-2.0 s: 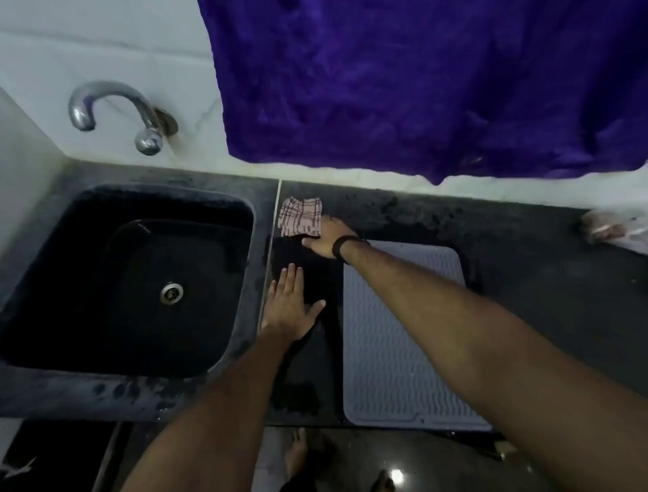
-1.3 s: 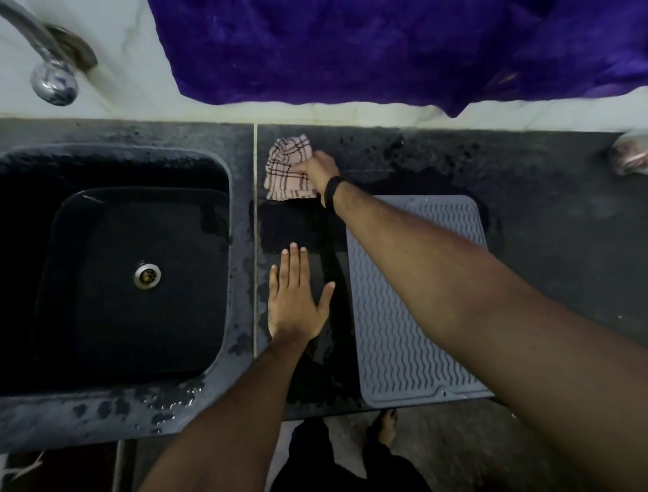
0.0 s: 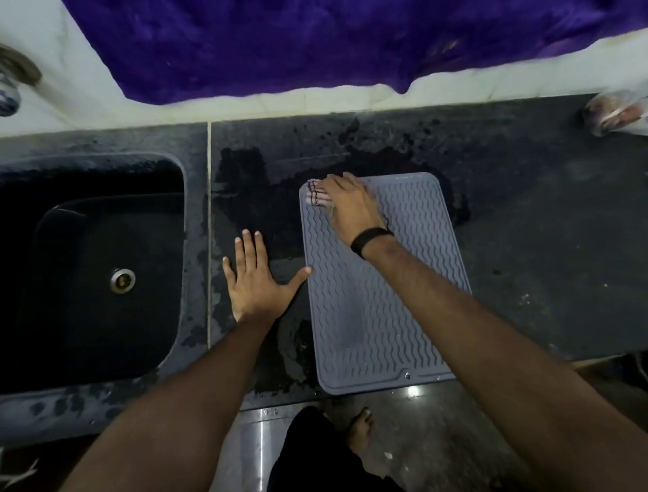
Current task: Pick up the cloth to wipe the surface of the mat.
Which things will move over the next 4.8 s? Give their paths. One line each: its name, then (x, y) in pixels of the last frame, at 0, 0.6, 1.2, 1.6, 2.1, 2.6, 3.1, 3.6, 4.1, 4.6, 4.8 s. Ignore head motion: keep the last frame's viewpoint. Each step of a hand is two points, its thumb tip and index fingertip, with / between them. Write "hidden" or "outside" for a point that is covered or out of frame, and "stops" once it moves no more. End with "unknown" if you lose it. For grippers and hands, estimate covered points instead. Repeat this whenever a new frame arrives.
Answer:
pink checkered cloth: (322, 194) (315, 221) (314, 240) (324, 223) (314, 207) (311, 205) (316, 251) (319, 246) (308, 199) (318, 247) (309, 191)
right hand: (340, 211)/(324, 184) (332, 235)/(317, 204) (326, 246)/(313, 220) (338, 236)/(330, 207) (331, 215)/(319, 191) (331, 216)/(314, 190) (330, 259)/(313, 232) (333, 258)/(320, 228) (325, 209)/(312, 185) (333, 254)/(315, 227) (329, 204)/(312, 180)

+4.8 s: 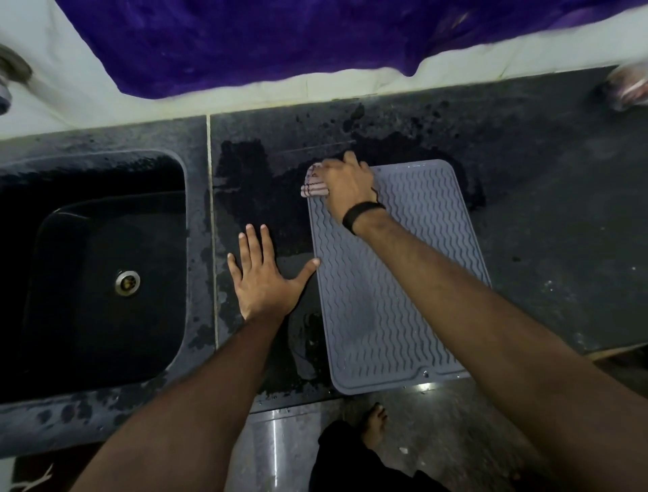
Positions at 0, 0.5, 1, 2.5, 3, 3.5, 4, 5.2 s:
pink checkered cloth: (315, 182) (323, 238) (322, 232) (321, 227) (307, 196) (310, 194) (305, 176) (320, 229)
right hand: (336, 195)/(318, 170) (338, 244)/(321, 220) (338, 241)/(327, 215) (337, 237)/(322, 209) (320, 200)/(314, 188) (324, 202)/(312, 186) (328, 187)/(311, 165) (335, 244)/(318, 217)

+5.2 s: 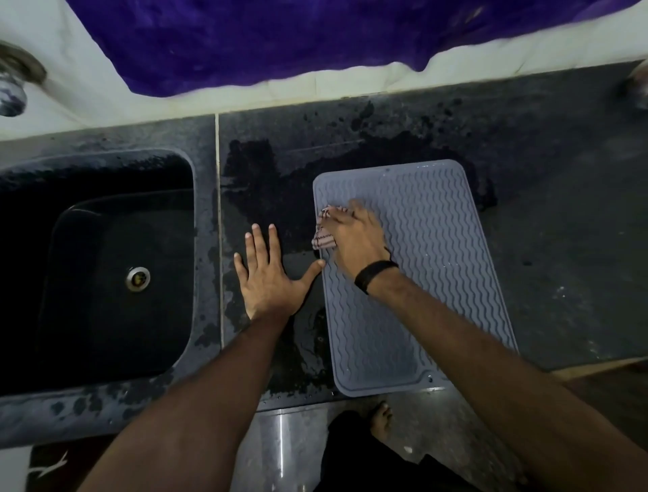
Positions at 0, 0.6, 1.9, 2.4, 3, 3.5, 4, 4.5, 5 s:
pink checkered cloth: (326, 229) (324, 232) (317, 209) (314, 200) (318, 201) (321, 195) (328, 232) (323, 212) (321, 193)
right hand: (341, 245)/(324, 218) (333, 247)/(319, 219) (332, 215)/(325, 196) (330, 206)/(326, 189) (334, 209)/(325, 189) (343, 208)/(328, 183) (341, 241)/(328, 218) (337, 219)/(327, 197) (338, 197)/(327, 181)

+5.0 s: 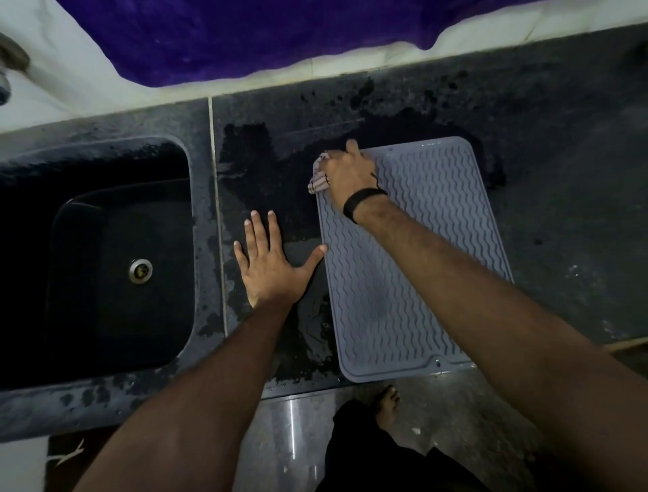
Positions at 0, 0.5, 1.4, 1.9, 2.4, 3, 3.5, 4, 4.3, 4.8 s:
pink checkered cloth: (320, 177) (319, 170) (319, 183) (316, 193) (320, 188) (305, 181) (332, 176) (349, 168) (312, 168) (331, 217)
right hand: (338, 179)/(326, 163) (334, 173)/(328, 162) (334, 186)/(322, 170) (326, 192)/(316, 181) (336, 194)/(321, 175) (316, 181)/(310, 173) (341, 180)/(346, 164) (367, 170)/(363, 157) (328, 171)/(319, 158) (348, 220)/(327, 199)

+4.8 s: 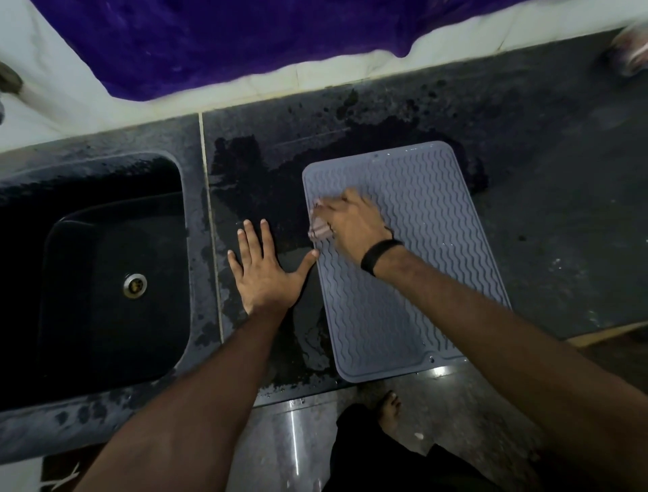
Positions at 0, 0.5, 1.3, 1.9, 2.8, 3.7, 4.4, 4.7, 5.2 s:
pink checkered cloth: (322, 223) (328, 219) (336, 255) (336, 270) (346, 328) (350, 357) (354, 363) (343, 289) (365, 371)
right hand: (339, 225)/(317, 205) (344, 231)/(324, 207) (354, 276)/(333, 246) (352, 292)/(331, 260) (359, 357)/(342, 323) (368, 380)/(350, 341) (379, 384)/(354, 347) (355, 309)/(342, 273) (391, 391)/(368, 354)

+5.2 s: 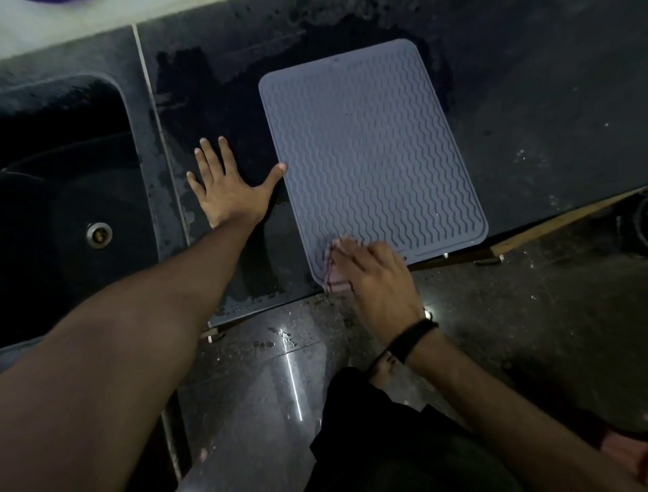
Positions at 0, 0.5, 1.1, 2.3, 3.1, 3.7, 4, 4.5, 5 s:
pink checkered cloth: (338, 268) (343, 264) (327, 217) (317, 178) (291, 120) (287, 84) (280, 88) (284, 87) (312, 144)
right hand: (364, 281)/(339, 253) (365, 293)/(342, 256) (341, 240)/(324, 206) (337, 196)/(314, 157) (311, 134)/(291, 107) (302, 94)/(297, 72) (295, 96)/(284, 77) (297, 100)/(291, 76) (328, 166)/(311, 138)

